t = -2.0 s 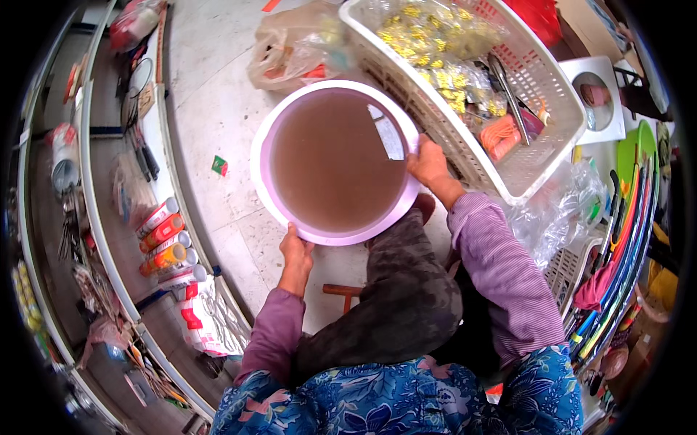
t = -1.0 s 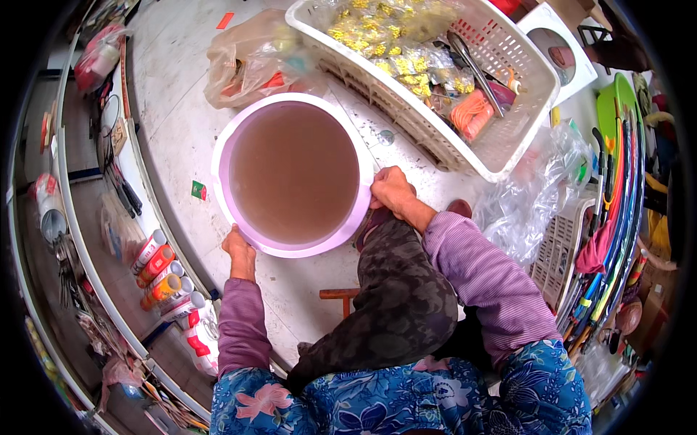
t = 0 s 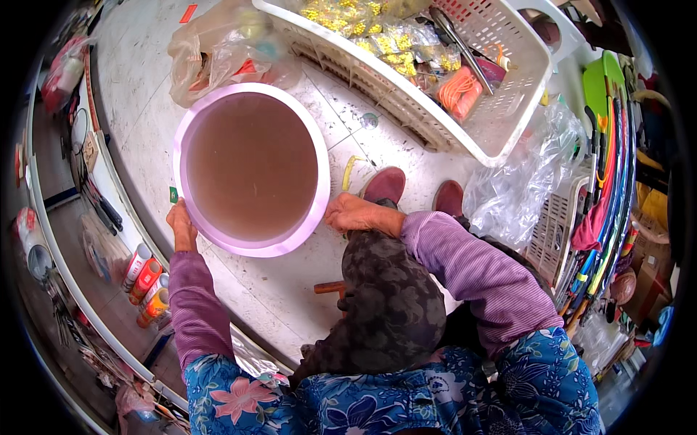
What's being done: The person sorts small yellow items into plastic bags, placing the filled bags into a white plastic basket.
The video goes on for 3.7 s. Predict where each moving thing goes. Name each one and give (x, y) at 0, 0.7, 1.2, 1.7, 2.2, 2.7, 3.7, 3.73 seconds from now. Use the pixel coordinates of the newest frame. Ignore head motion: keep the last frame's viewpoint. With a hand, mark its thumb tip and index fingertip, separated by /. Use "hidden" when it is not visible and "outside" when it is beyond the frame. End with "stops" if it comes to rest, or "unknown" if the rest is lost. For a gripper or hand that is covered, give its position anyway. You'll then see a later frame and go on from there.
white plastic basket of goods: (408, 57) (408, 57) (408, 57) (408, 57) (413, 31) (419, 59) (419, 52) (419, 52)
left hand: (181, 197)/(185, 200) (257, 260)/(252, 245) (254, 328)/(251, 305) (569, 397)/(582, 389) (592, 252)/(598, 235) (597, 242)/(604, 226) (606, 181)/(603, 162) (610, 185)/(607, 165)
right hand: (334, 223)/(330, 224) outside unknown

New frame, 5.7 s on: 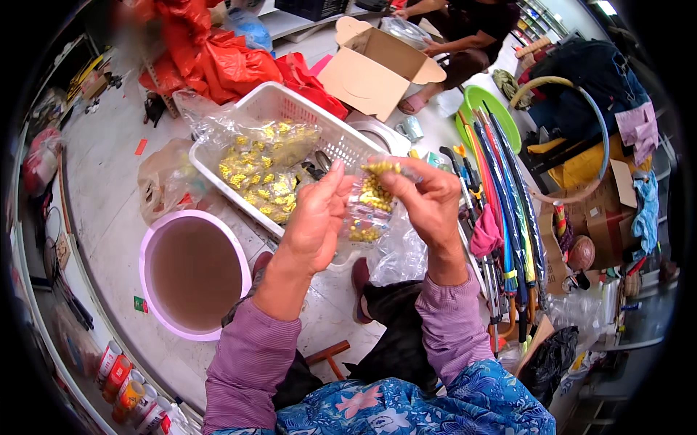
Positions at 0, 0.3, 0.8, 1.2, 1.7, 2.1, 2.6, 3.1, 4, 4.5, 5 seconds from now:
strip of yellow bead packets: (372, 201) (393, 195) (421, 191) (438, 191) (368, 203) (342, 188) (335, 192) (330, 193) (326, 198) hidden hidden
left hand: (343, 165)/(371, 171) (371, 189)/(389, 193) (393, 237)/(397, 223) (405, 241)/(408, 245) (327, 160)/(378, 172) (334, 173)/(345, 166) (313, 168)/(329, 161) (313, 173)/(327, 167) (304, 173)/(320, 168) unknown
right hand: (382, 186)/(380, 164) (437, 149)/(419, 149) (499, 130)/(487, 123) (515, 119)/(498, 106) (394, 232)/(381, 216) (384, 263)/(366, 241) (576, 178)/(582, 146) (521, 175)/(566, 135) (595, 222)/(616, 181) (334, 324)/(318, 251) (332, 213)/(341, 164)

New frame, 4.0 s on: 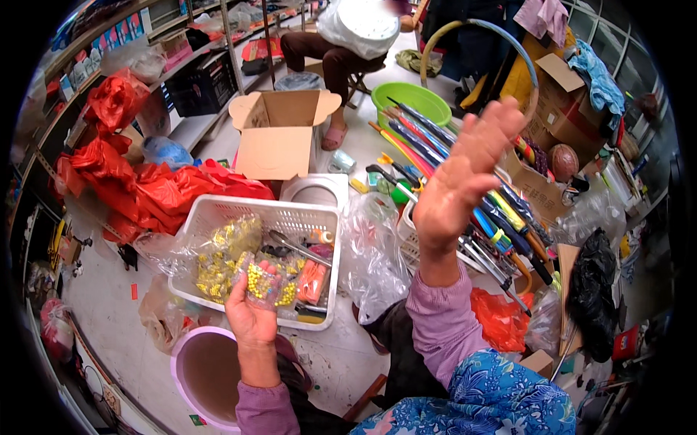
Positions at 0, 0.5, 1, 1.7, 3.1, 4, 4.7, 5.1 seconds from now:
strip of yellow bead packets: (268, 282) hidden hidden (259, 281) (290, 277) (326, 240) (410, 273) (382, 269)
right hand: (487, 183)/(507, 104) (261, 389)/(217, 349) (255, 303)/(232, 270) (408, 163)/(393, 160) (313, 222)/(309, 258) (327, 187)/(307, 195) (394, 266)/(393, 258) (370, 271)/(367, 265)

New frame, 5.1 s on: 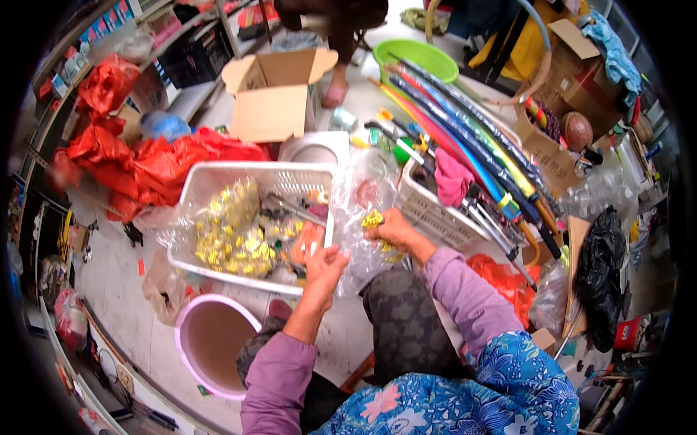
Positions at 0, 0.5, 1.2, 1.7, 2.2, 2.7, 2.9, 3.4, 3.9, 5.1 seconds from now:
strip of yellow bead packets: (379, 233) (358, 234) (381, 221) (385, 209) (359, 235) (355, 235) hidden hidden hidden hidden
strip of yellow bead packets: hidden hidden hidden hidden hidden hidden hidden (280, 231) (280, 231) (227, 193)
large clear plastic bag: (364, 217) (356, 205) (356, 220) (369, 225) (363, 228) (359, 229) (359, 229) (338, 233) (330, 248) (330, 248)
left hand: (347, 255)/(338, 248) (332, 237)/(332, 224) (297, 229)/(310, 221) (326, 243)/(316, 233) (321, 249)/(311, 237) (318, 248)/(316, 244) (317, 247)/(310, 243) (326, 242)/(301, 231) (314, 257)/(292, 241) (278, 245)/(277, 235)
right hand: (366, 236)/(364, 229) (342, 221)/(340, 217) (390, 200)/(391, 200) (389, 198)/(386, 189) (388, 210)/(398, 195) (387, 189)/(396, 162) (370, 183)/(375, 170) (319, 219)/(317, 203) (278, 216)/(279, 209) (244, 185)/(246, 187)

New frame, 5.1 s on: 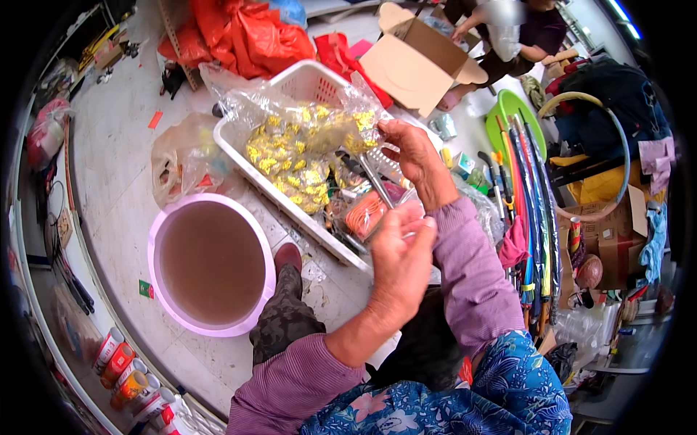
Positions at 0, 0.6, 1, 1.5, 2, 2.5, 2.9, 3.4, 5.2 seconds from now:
strip of yellow bead packets: (363, 117) (379, 179) (367, 199) (377, 192) (393, 199) (408, 200) (435, 202) (398, 204) (422, 224)
left hand: (428, 221)/(417, 206) (360, 157)/(349, 135) (311, 132)/(308, 128) (333, 139)/(345, 134) (359, 146)/(371, 136) (404, 174)/(407, 169) (423, 193)/(422, 185) (358, 179)/(398, 206) (411, 194)/(424, 176)
right hand: (383, 124)/(380, 126) (430, 190)/(418, 177) (426, 194)/(423, 205) (431, 186)/(426, 175) (425, 187)/(419, 181) (421, 188)/(417, 180) (447, 174)/(440, 165) (440, 218)/(434, 207) (436, 173)/(431, 166)

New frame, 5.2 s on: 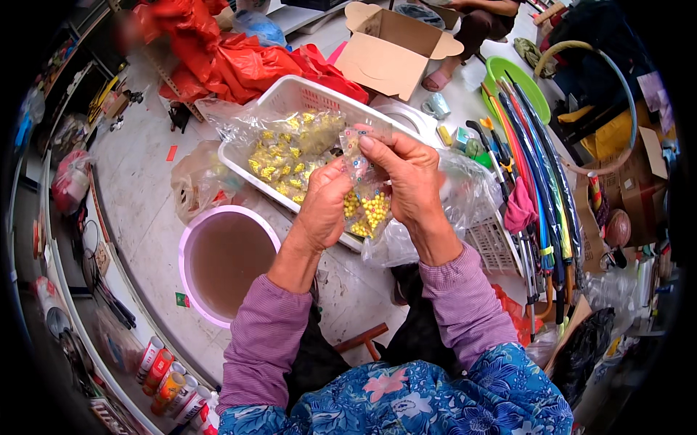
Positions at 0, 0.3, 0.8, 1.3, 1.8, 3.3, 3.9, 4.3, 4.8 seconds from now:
strip of yellow bead packets: (366, 187) (393, 154) (418, 148) (408, 150) (476, 158) hidden hidden hidden hidden
left hand: (356, 164)/(371, 148) (371, 169)/(363, 140) (393, 194)/(386, 181) (389, 186)/(375, 152) (399, 203)/(380, 191) (399, 207)/(386, 188) (392, 192)/(381, 181) (394, 189)/(386, 180) (402, 206)/(397, 193)
right hand: (369, 141)/(364, 136) (416, 113)/(412, 108) (446, 111)/(437, 104) (419, 129)/(414, 113) (482, 145)/(481, 139) (441, 187)/(438, 185) unknown

